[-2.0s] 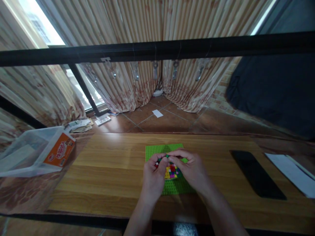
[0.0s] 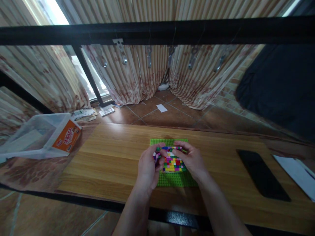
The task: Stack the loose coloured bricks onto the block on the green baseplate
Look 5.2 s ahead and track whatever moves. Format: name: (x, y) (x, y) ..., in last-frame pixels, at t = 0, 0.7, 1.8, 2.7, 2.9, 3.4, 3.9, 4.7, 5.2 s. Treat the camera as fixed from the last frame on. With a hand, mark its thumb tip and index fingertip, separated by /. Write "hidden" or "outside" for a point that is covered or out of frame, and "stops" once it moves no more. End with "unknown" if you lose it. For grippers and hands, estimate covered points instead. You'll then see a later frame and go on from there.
handful of small coloured bricks: (157, 157) (167, 165) (166, 165) (154, 156) (154, 156) (155, 156) (158, 157) stops
left hand: (159, 145)/(164, 145) (172, 153)/(172, 146) (175, 152)/(173, 158) (159, 145)/(158, 148) (159, 145)/(158, 148) (156, 144)/(158, 146) (154, 143)/(163, 141) (172, 149)/(171, 154) (171, 149)/(172, 156)
right hand: (173, 149)/(174, 143) (172, 156)/(164, 155) (174, 155)/(171, 153) (176, 150)/(175, 150) (175, 149)/(176, 147) (173, 150)/(173, 147) (179, 147)/(177, 144) (173, 152)/(171, 147) (173, 149)/(170, 149)

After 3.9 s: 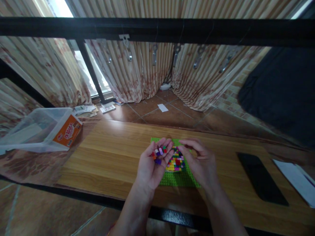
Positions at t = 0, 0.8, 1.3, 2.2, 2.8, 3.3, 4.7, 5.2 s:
left hand: (156, 141)/(164, 140) (174, 149)/(172, 154) (173, 148)/(173, 155) (163, 142)/(161, 151) (163, 143)/(160, 151) (169, 146)/(166, 154) (165, 145)/(165, 149) (164, 145)/(166, 149)
right hand: (180, 147)/(178, 144) (174, 152)/(172, 147) (174, 149)/(171, 148) (178, 149)/(177, 151) (176, 149)/(175, 146) (182, 145)/(179, 142) (179, 149)/(179, 149) (179, 149)/(178, 145)

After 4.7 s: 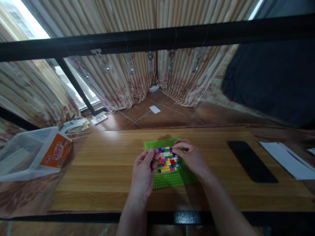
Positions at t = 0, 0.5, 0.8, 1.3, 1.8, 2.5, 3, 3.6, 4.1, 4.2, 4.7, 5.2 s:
small pink brick: hidden hidden hidden hidden (160, 156) (166, 150) (180, 149) (175, 149) (175, 149) (175, 148) (172, 147) hidden
left hand: (156, 149)/(158, 153) (155, 149)/(158, 152) (149, 149)/(155, 148) (149, 147)/(158, 144) (158, 149)/(162, 147) (166, 150)/(167, 159) (153, 147)/(153, 153) (153, 147)/(155, 154) (152, 147)/(154, 154) (152, 147)/(154, 154) (152, 148)/(154, 153) (157, 148)/(158, 154)
right hand: (172, 150)/(172, 149) (172, 149)/(171, 145) (173, 148)/(173, 143) (162, 159)/(157, 155) (166, 152)/(162, 152) (168, 152)/(164, 151) (181, 149)/(178, 148) (175, 149)/(173, 146) (174, 149)/(175, 146) (174, 149)/(174, 146) (172, 148)/(172, 146) (178, 143)/(178, 141)

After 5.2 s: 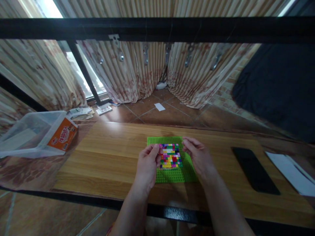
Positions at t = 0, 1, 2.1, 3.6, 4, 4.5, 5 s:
handful of small coloured bricks: hidden hidden (147, 153) (150, 155) (151, 158) hidden hidden
left hand: (162, 143)/(162, 149) (146, 141)/(148, 143) (148, 143)/(150, 143) (146, 142)/(155, 138) (153, 144)/(159, 142) (164, 144)/(165, 148) (164, 147)/(166, 152)
right hand: (183, 141)/(182, 139) (170, 146)/(169, 146) (166, 147)/(163, 149) (163, 149)/(159, 145) (163, 149)/(159, 146) (166, 145)/(164, 144) (166, 146)/(164, 147)

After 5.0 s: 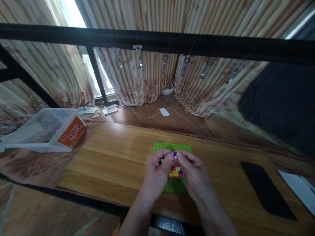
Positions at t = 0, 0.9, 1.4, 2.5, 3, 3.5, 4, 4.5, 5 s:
handful of small coloured bricks: hidden (158, 170) (150, 164) (149, 164) (157, 167) hidden hidden hidden hidden
small lilac brick: (172, 154) (161, 153) (152, 151) (154, 150) (163, 152) (166, 154) (166, 154) (166, 155) hidden
left hand: (175, 154)/(176, 159) (162, 153)/(162, 158) (153, 150)/(154, 153) (153, 149)/(154, 152) (165, 152)/(164, 157) (167, 151)/(167, 161) unknown
right hand: (177, 153)/(174, 155) (162, 163)/(154, 159) (176, 153)/(172, 150) (171, 154)/(171, 148) (174, 153)/(169, 146) (170, 154)/(167, 155) (167, 154)/(165, 156) (168, 153)/(168, 152) (167, 153)/(167, 152)

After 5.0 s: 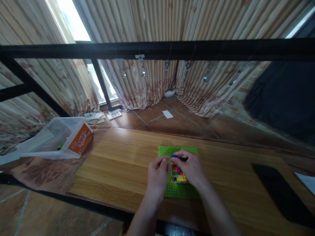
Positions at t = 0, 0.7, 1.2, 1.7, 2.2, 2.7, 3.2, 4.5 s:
small white brick: hidden (168, 164) (167, 165) hidden hidden hidden hidden (179, 157)
left hand: (168, 159)/(171, 159) (156, 149)/(172, 147) (157, 150)/(170, 150) (171, 161)/(171, 161) (173, 161)/(172, 162) (175, 159)/(172, 163) (173, 156)/(170, 162) (173, 155)/(176, 162)
right hand: (173, 157)/(173, 156) (176, 158)/(169, 155) (179, 158)/(174, 160) (177, 161)/(175, 161) (176, 160)/(177, 160) (176, 160)/(177, 160) (176, 159)/(177, 160) (181, 159)/(179, 156)

